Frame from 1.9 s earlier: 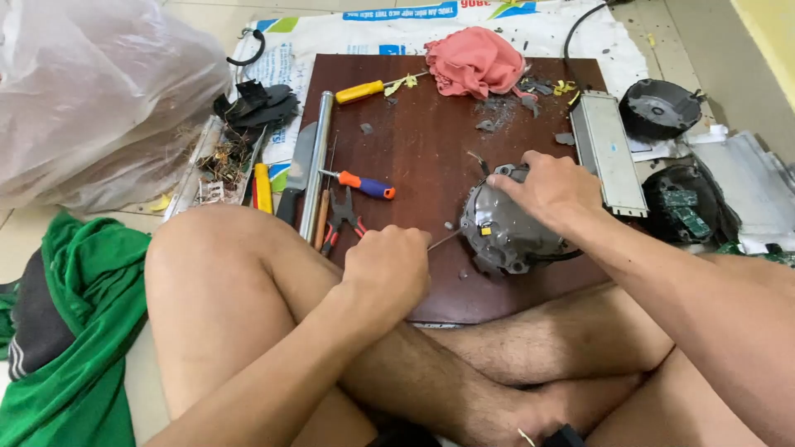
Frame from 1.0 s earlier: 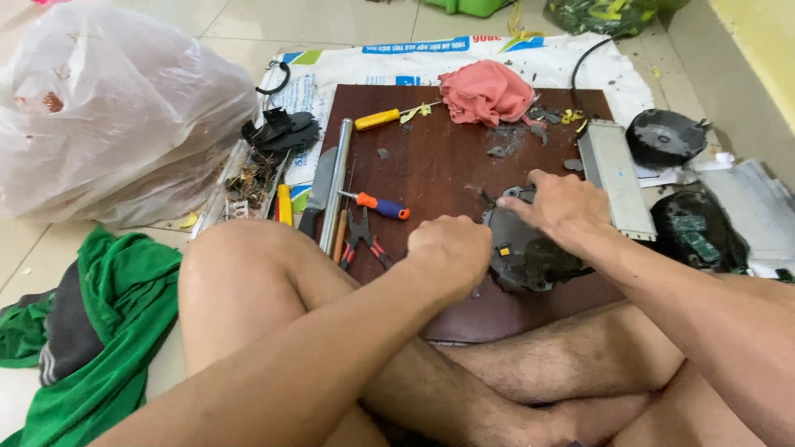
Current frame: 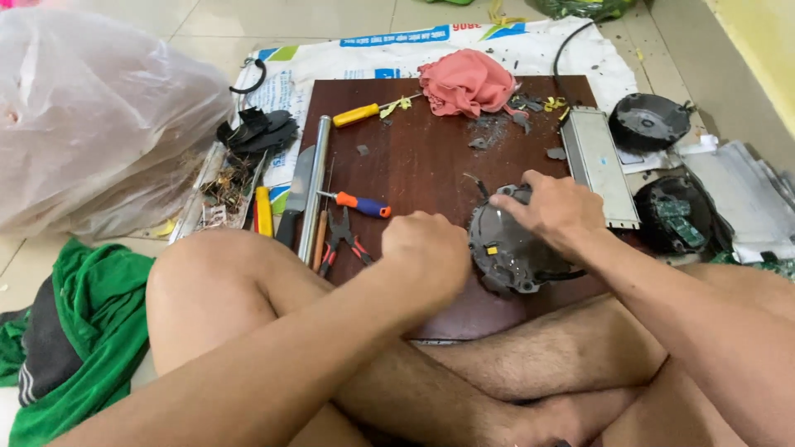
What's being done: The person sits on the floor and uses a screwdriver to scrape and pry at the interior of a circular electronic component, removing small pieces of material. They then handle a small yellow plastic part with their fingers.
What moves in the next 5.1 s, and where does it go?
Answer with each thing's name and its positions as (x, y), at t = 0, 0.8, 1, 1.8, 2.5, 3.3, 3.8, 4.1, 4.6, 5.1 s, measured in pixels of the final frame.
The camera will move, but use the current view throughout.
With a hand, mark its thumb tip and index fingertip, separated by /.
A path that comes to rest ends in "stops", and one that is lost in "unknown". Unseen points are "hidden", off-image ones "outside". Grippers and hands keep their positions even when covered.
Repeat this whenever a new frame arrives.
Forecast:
round black electronic housing with gray filling: (522, 243) (516, 239) (520, 241) (518, 242) (523, 251) (527, 249) (528, 251) (530, 253) (538, 258) (530, 254)
screwdriver with dark handle: (428, 266) (423, 264) (440, 272) (427, 262) (445, 249) (417, 254) (454, 237) (421, 245) (434, 248) (419, 261)
left hand: (437, 261)/(436, 259) (406, 274)/(410, 273) (418, 295)/(417, 298) (414, 271)/(419, 274) (412, 262)/(413, 268) (409, 258)/(411, 255) (419, 251)/(422, 256) (463, 265)/(458, 259) (403, 253)/(414, 246) (459, 283)/(455, 278)
right hand: (495, 196)/(527, 186) (499, 188)/(526, 182) (497, 193)/(526, 187) (499, 192)/(531, 184) (496, 205)/(521, 191) (497, 202)/(522, 191) (499, 203)/(522, 191) (502, 202)/(524, 189) (501, 216)/(528, 201) (496, 212)/(528, 201)

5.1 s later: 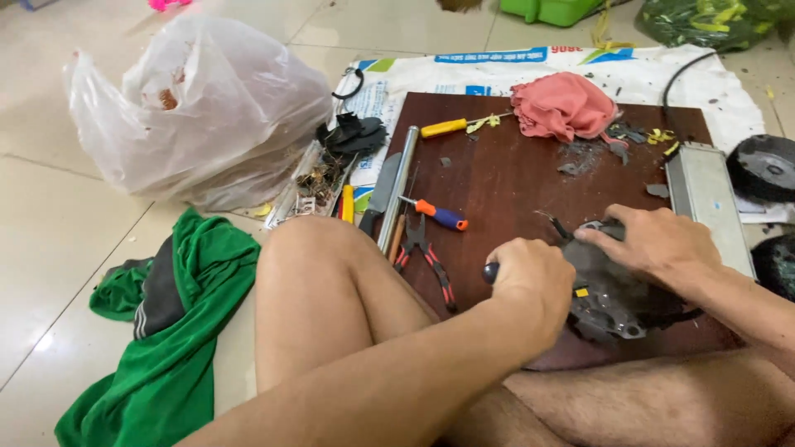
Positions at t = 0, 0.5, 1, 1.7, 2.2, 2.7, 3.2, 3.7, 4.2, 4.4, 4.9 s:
round black electronic housing with gray filling: (612, 284) (610, 285) (602, 282) (606, 271) (592, 293) (594, 292) (584, 283) (591, 277) (587, 276) (587, 274) (582, 290)
screwdriver with dark handle: (493, 271) (510, 262) (543, 258) (499, 253) (526, 282) hidden hidden hidden hidden (599, 277) (552, 298)
left hand: (533, 300)/(529, 295) (493, 276)/(478, 277) (509, 262)/(505, 268) (492, 256)/(475, 261) (521, 291)/(534, 284) (538, 281)/(532, 284) (583, 334)/(581, 331) (579, 308)/(582, 301) (589, 311)/(587, 309) (584, 279)/(615, 313) (548, 325)/(543, 319)
right hand: (581, 235)/(617, 228) (584, 235)/(619, 229) (576, 231)/(602, 225) (606, 216)/(636, 219) (598, 244)/(620, 236) (604, 247)/(608, 243) (603, 251)/(606, 243) (611, 245)/(625, 239) (613, 246)/(622, 238) (614, 240)/(626, 232) (595, 245)/(603, 237)

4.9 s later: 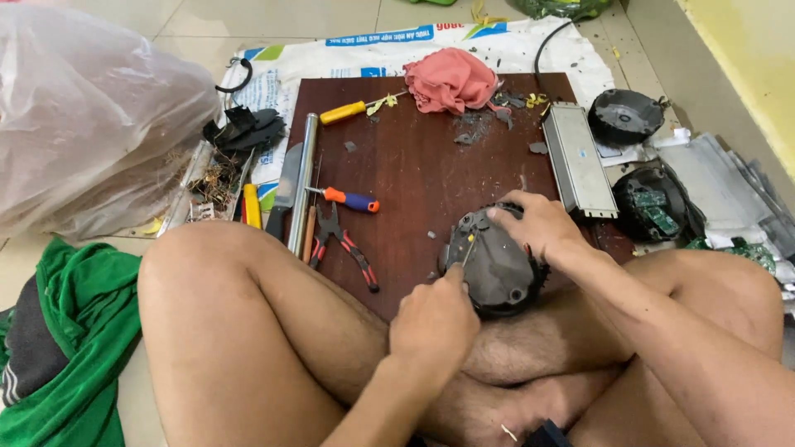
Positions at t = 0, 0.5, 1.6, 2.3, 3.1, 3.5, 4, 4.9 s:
screwdriver with dark handle: (461, 269) (441, 271) (467, 258) (455, 256) (432, 265) (442, 270) (455, 276) hidden
left hand: (460, 295)/(457, 291) (433, 294)/(444, 277) (466, 266)/(473, 259) (454, 282)/(456, 268) (414, 280)/(429, 283) (421, 291)/(438, 290) (450, 299)/(459, 283) (429, 289)/(431, 287)
right hand: (496, 215)/(504, 207) (482, 207)/(490, 204) (492, 203)/(494, 202) (480, 224)/(477, 209) (485, 219)/(498, 205) (494, 221)/(506, 206) (499, 215)/(522, 203) (495, 216)/(508, 201)

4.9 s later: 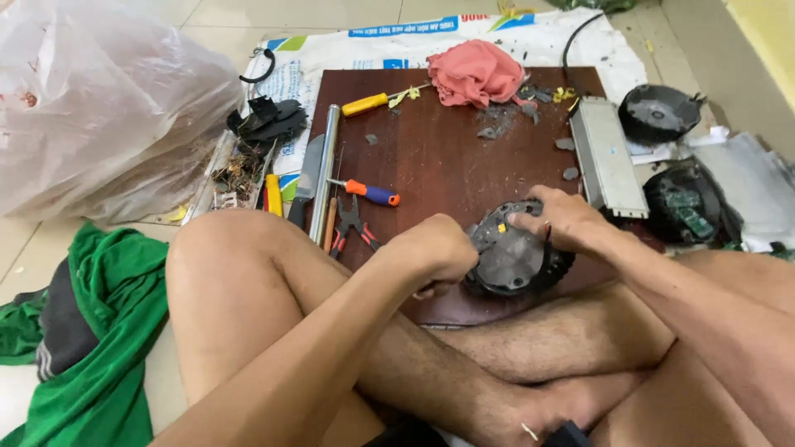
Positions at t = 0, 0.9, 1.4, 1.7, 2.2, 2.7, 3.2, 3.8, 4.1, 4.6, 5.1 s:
screwdriver with dark handle: hidden (463, 265) (463, 265) (463, 265) (464, 264) (448, 278) (445, 286) (456, 278) (461, 274) (452, 269) (453, 269)
left hand: (447, 285)/(448, 283) (452, 279)/(456, 270) (502, 312)/(507, 307) (471, 270)/(477, 273) (458, 276)/(463, 267) (431, 295)/(448, 290) (430, 292)/(446, 290) (453, 307)/(458, 297) (449, 310)/(459, 297) (421, 288)/(426, 297) (457, 266)/(463, 273)
right hand: (514, 213)/(527, 199) (517, 216)/(531, 204) (522, 215)/(541, 203) (522, 217)/(542, 207) (516, 222)/(531, 207) (517, 222)/(533, 207) (513, 221)/(527, 205) (513, 227)/(526, 207) (519, 224)/(535, 205) (509, 224)/(521, 203) (503, 222)/(507, 205)

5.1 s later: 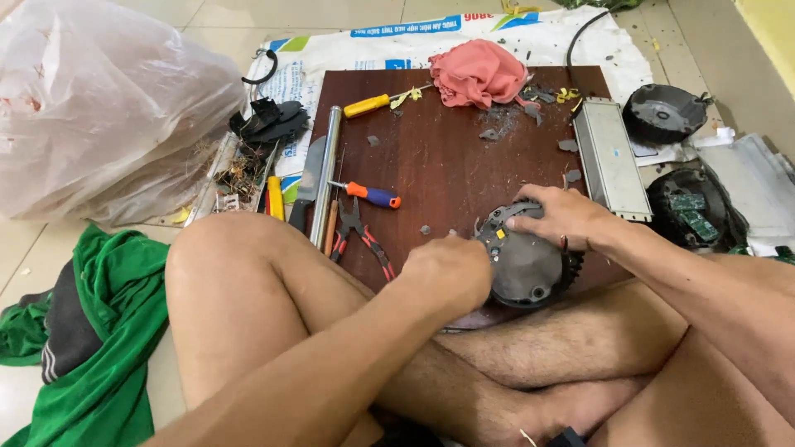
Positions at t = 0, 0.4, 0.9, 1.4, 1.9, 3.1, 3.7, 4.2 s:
round black electronic housing with gray filling: (527, 256) (520, 252) (524, 259) (524, 257) (526, 264) (526, 265) (521, 244) (522, 235)
screwdriver with dark handle: (458, 272) (458, 273) (441, 285) (460, 280) (459, 281) (467, 281) (491, 276) (511, 271)
left hand: (462, 269)/(468, 276) (461, 309)/(458, 310) (428, 302)/(427, 304) (458, 334)/(456, 329) (440, 319)/(443, 318) (456, 289)/(467, 282) (495, 299)/(502, 299) (519, 298)/(518, 292)
right hand: (509, 224)/(513, 207) (514, 221)/(523, 204) (511, 228)/(518, 210) (512, 222)/(513, 209) (518, 229)/(523, 220) (541, 213)/(543, 211) (530, 200)/(532, 193) (546, 196)/(555, 194)

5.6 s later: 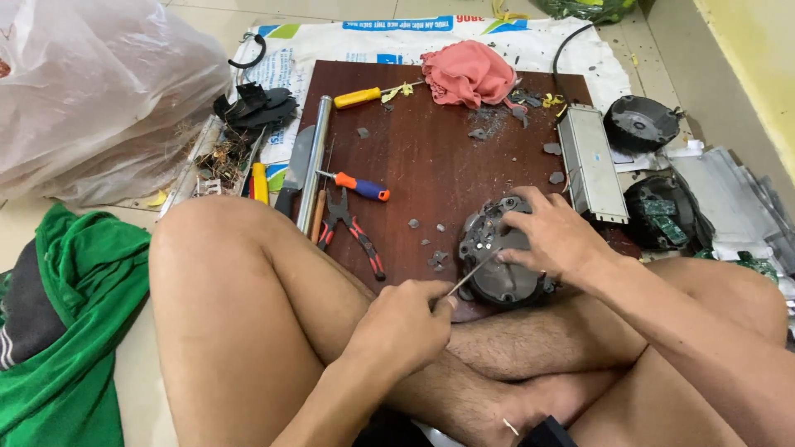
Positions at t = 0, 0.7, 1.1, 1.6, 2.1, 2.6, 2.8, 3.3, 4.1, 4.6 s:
round black electronic housing with gray filling: (509, 252) (506, 254) (507, 255) (512, 252) (522, 249) (521, 249) (524, 247) (532, 242) (527, 237) (531, 247)
screwdriver with dark handle: (451, 292) (446, 298) (462, 290) (495, 272) (499, 295) (462, 285) (471, 277) (504, 270) (498, 263) (479, 278)
left hand: (441, 307)/(450, 305) (434, 314)/(445, 309) (443, 317)/(457, 297) (477, 313)/(482, 308) (489, 302)/(498, 288) (446, 311)/(459, 293) (458, 296)/(470, 293) (501, 316)/(490, 278) (498, 291)/(491, 270) (461, 305)/(475, 285)
right hand: (507, 258)/(506, 225) (506, 247)/(502, 229) (517, 265)/(503, 217) (521, 264)/(512, 214) (531, 252)/(525, 228) (536, 195)/(552, 189) (530, 192)/(532, 196) (545, 190)/(546, 192) (553, 190)/(557, 190) (540, 201)/(542, 202)

